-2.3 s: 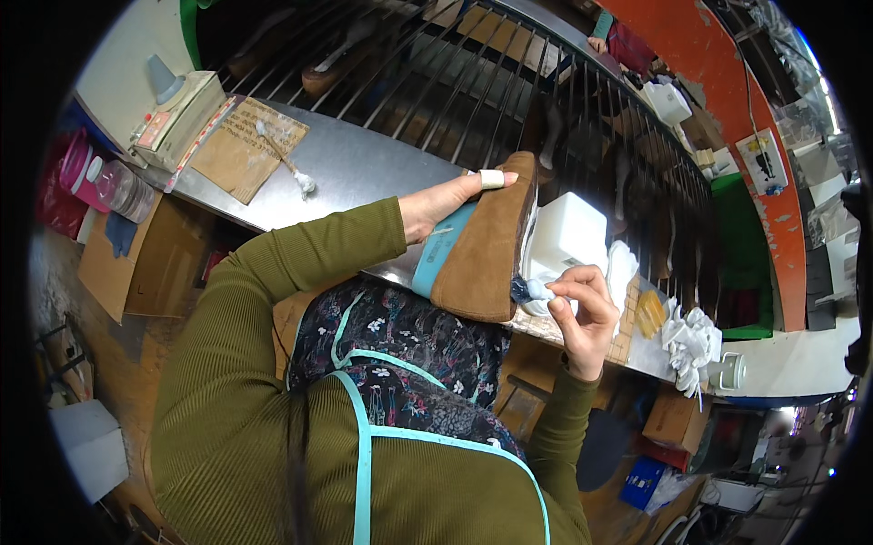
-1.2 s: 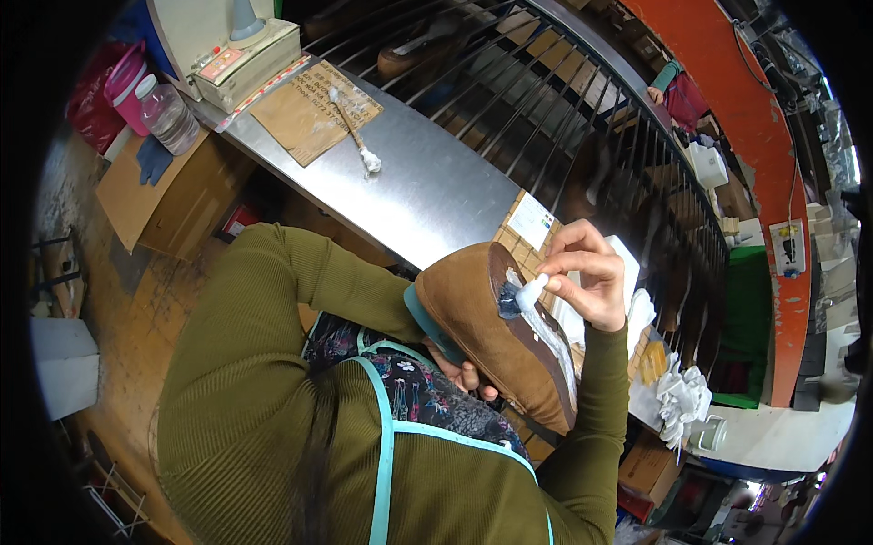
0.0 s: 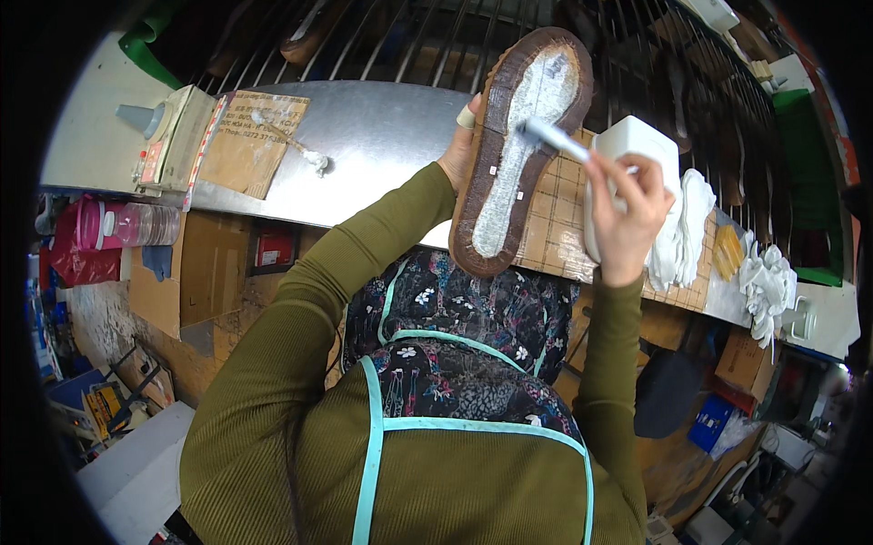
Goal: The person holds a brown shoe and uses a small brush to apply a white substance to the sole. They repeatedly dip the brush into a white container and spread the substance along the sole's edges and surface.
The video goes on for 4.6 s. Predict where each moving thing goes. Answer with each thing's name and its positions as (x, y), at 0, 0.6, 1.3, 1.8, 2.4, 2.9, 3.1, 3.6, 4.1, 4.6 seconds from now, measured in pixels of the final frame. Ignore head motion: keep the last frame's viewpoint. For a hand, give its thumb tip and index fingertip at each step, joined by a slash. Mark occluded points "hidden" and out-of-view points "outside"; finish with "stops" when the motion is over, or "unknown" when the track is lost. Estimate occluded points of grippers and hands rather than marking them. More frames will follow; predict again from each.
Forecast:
brown suede shoe on a teal last: (518, 150) (498, 148) (499, 155) (518, 162) (517, 165) (516, 167) (516, 168) (511, 161) (480, 145) (470, 144)
small white brush with dark bristles: (569, 146) (622, 271) (640, 278) (606, 112) (623, 109) (625, 78) (561, 152) (554, 201) (638, 275) (660, 283)
left hand: (473, 89)/(533, 110) (451, 89)/(519, 110) (451, 100)/(516, 121) (468, 110)/(533, 131) unknown
right hand: (585, 166)/(594, 151) (622, 289)/(631, 289) (643, 285)/(632, 290) (620, 146)/(632, 136) (636, 141)/(649, 132) (639, 114)/(651, 109) (574, 177)/(592, 159) (569, 231)/(580, 219) (633, 295)/(642, 293) (702, 208)/(710, 211)

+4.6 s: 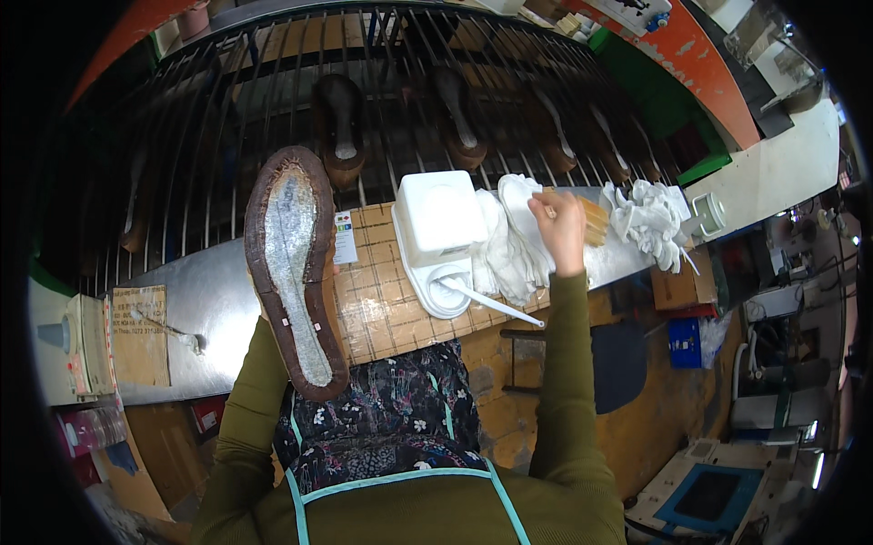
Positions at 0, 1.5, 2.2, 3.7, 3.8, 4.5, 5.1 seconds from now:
brown suede shoe on a teal last: (293, 270) (296, 256) hidden (321, 275) (321, 275) (318, 264) (317, 268)
white sole-shaped felt pad: (524, 218) (302, 325) (287, 238) (311, 210) (312, 210) (319, 235) (317, 246)
left hand: (299, 258)/(311, 246) (238, 251)/(307, 215) unknown
right hand: (528, 203)/(539, 200) (313, 259)/(314, 242) (285, 185)/(293, 166) (325, 223)/(338, 211) (327, 220)/(340, 208) (332, 299)/(318, 299) (355, 365)/(323, 336)

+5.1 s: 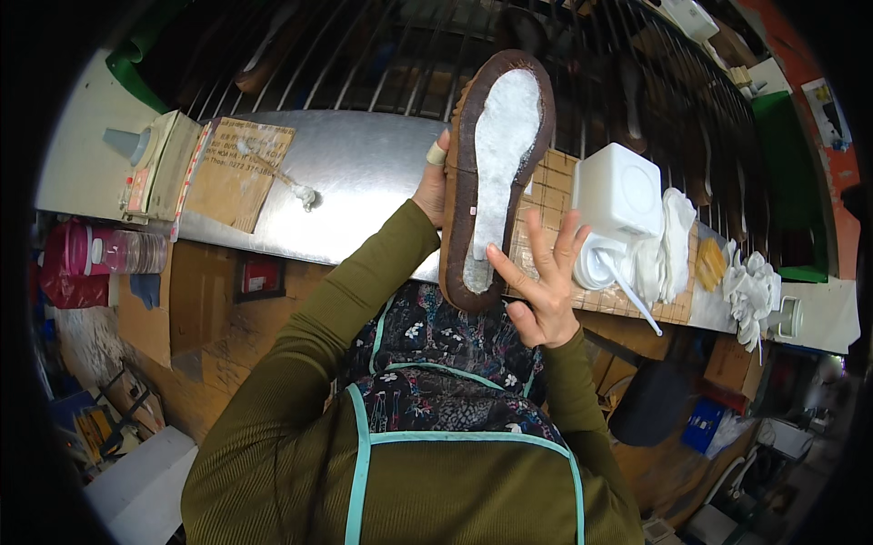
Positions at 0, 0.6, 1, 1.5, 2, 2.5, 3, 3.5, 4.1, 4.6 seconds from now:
brown suede shoe on a teal last: (492, 181) (492, 185) (492, 192) (500, 193) (486, 191) (455, 183) (484, 200) (518, 230) (518, 233) (509, 214)
small white brush with dark bristles: (632, 296) (632, 296) (632, 296) (632, 296) (632, 296) (621, 275) (618, 282) (637, 282) (582, 250) (563, 251)
white sole-shaped felt pad: (499, 161) (497, 171) (497, 184) (506, 182) (486, 173) (445, 154) (480, 171) (521, 208) (529, 207) (521, 188)
left hand: (440, 124)/(505, 131) (442, 140)/(502, 141) (448, 142)/(508, 144) (451, 145)/(507, 148) (480, 161)/(509, 160) (430, 159)/(481, 157) (415, 145)/(489, 140) (476, 185)/(523, 187) (462, 181)/(532, 186) (450, 153)/(520, 163)
right hand: (504, 293)/(485, 249) (566, 131)/(566, 108) (537, 125)/(564, 126) (540, 109)/(567, 111) (634, 203)/(653, 192) (624, 291)/(633, 286) (627, 297)/(628, 297) (629, 295)/(636, 293) (591, 268)/(610, 254) (570, 275)/(592, 261)

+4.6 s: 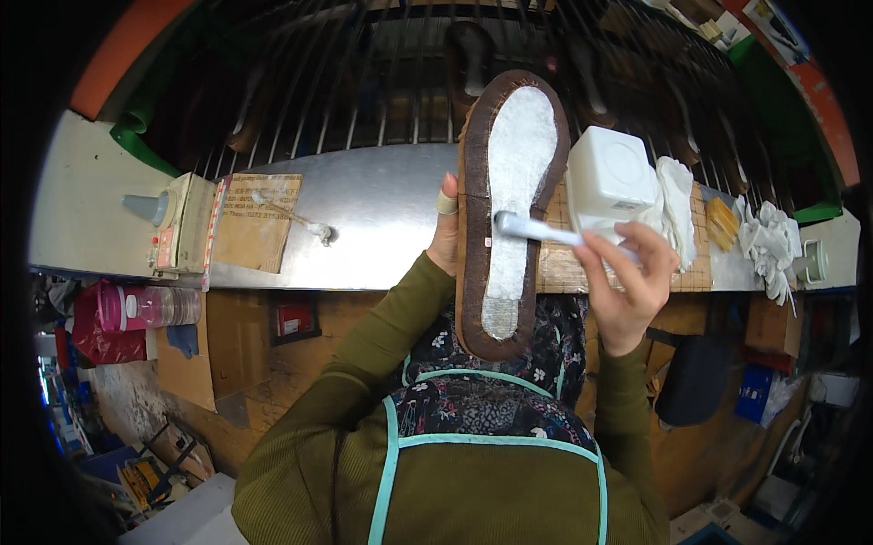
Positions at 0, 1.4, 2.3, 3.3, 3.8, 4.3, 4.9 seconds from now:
brown suede shoe on a teal last: (507, 214) (379, 126) (321, 82) stops
brown suede shoe on a teal last: (471, 65) (471, 65) (479, 57) (522, 171) (434, 196) (490, 203) (533, 194)
small white brush with dark bristles: (554, 234) (547, 216) (472, 68) (739, 189) (638, 258) (631, 268) (606, 268)
white sole-shaped felt pad: (516, 188) (376, 94) (317, 67) stops
left hand: (441, 169)/(511, 166) (339, 113)/(380, 103) (353, 135)/(384, 134) (427, 193)/(487, 149) (468, 231)/(454, 168) (481, 181)/(437, 141) (513, 199)/(511, 193)
right hand: (574, 259)/(590, 240) (554, 239)/(535, 244) (452, 97)/(486, 94) (618, 235)/(653, 208) (639, 272)/(644, 271) (637, 279)/(630, 285) (597, 285)/(608, 269)

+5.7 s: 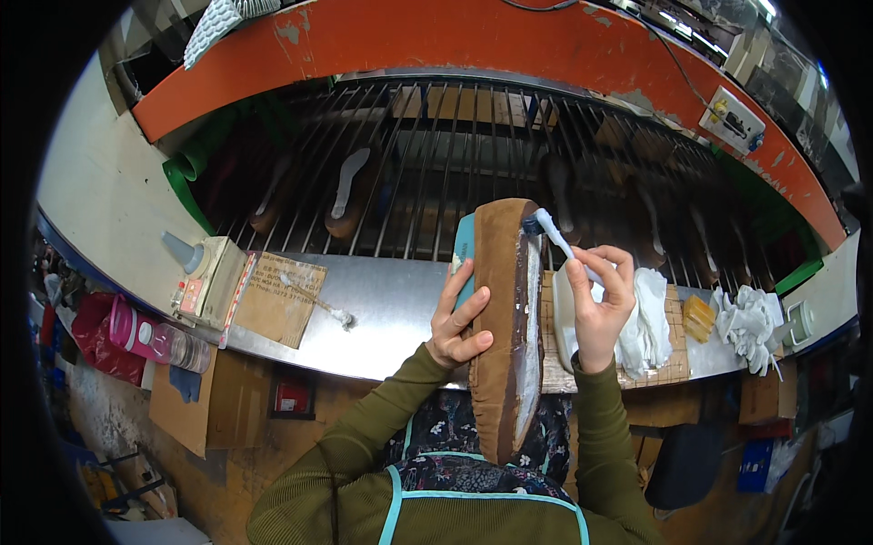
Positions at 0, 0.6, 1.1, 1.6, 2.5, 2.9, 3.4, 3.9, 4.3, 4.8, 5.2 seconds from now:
brown suede shoe on a teal last: (506, 327) (504, 318) (501, 322) (502, 318) (492, 316) (491, 308) (510, 301) (535, 293) (532, 303) (542, 346) (504, 328)
small white brush with dark bristles: (561, 241) (552, 327) (545, 366) (542, 354) (539, 312) (546, 338) (568, 355) (588, 318) (570, 281) (564, 267) (609, 357)
left hand: (497, 333)/(491, 323) (496, 317)/(491, 314) (502, 312)/(492, 298) (507, 307)/(486, 272) (493, 308)/(481, 271) (491, 299)/(481, 259) (498, 290)/(494, 242) (528, 311)/(520, 242) (525, 381)/(544, 292) (515, 431)/(554, 385) (478, 392)/(511, 339)
right hand: (570, 265)/(574, 252) (558, 335)/(561, 320) (552, 371)/(559, 356) (552, 375)/(551, 364) (552, 331)/(554, 319) (553, 353)/(555, 338) (572, 368)/(574, 352) (584, 331)/(588, 313) (568, 292)/(572, 271) (571, 276)/(570, 256) (611, 365)/(613, 355)

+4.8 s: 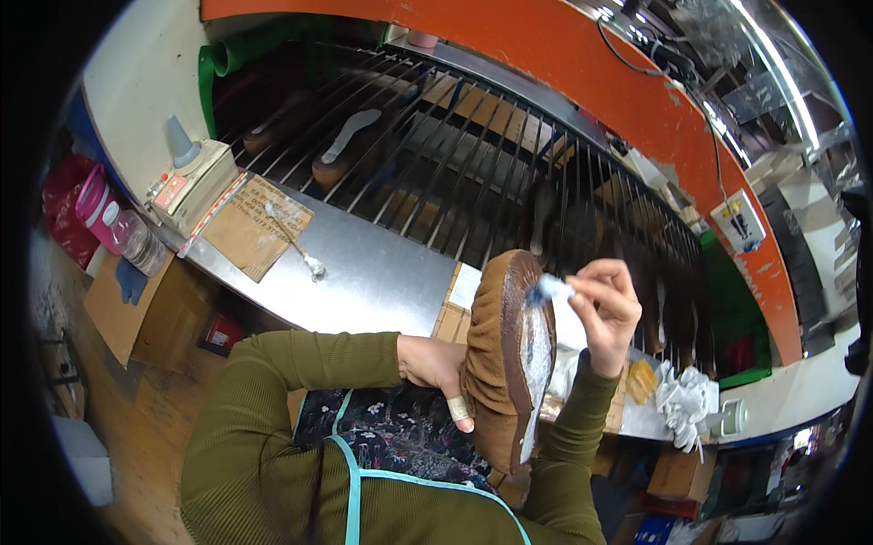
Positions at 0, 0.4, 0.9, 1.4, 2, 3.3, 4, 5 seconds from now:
brown suede shoe on a teal last: (510, 357) (477, 329) (428, 300) (467, 322) (496, 344) (490, 339) (466, 335) (464, 327)
small white brush with dark bristles: (559, 290) (559, 387) (551, 391) (544, 400) (537, 345) (532, 349) (493, 377) (495, 363)
left hand: (466, 430)/(508, 397) (439, 383)/(478, 343) (402, 252)/(459, 270) (441, 284)/(469, 295) (481, 353)/(489, 315) (484, 323)/(494, 308) (454, 307)/(469, 301) (459, 306)/(469, 290)
right hand: (562, 300)/(568, 283) (559, 395)/(563, 387) (561, 399)/(565, 398) (551, 408)/(547, 407) (541, 360)/(552, 352) (539, 359)/(548, 349) (500, 393)/(504, 386) (502, 376)/(511, 368)

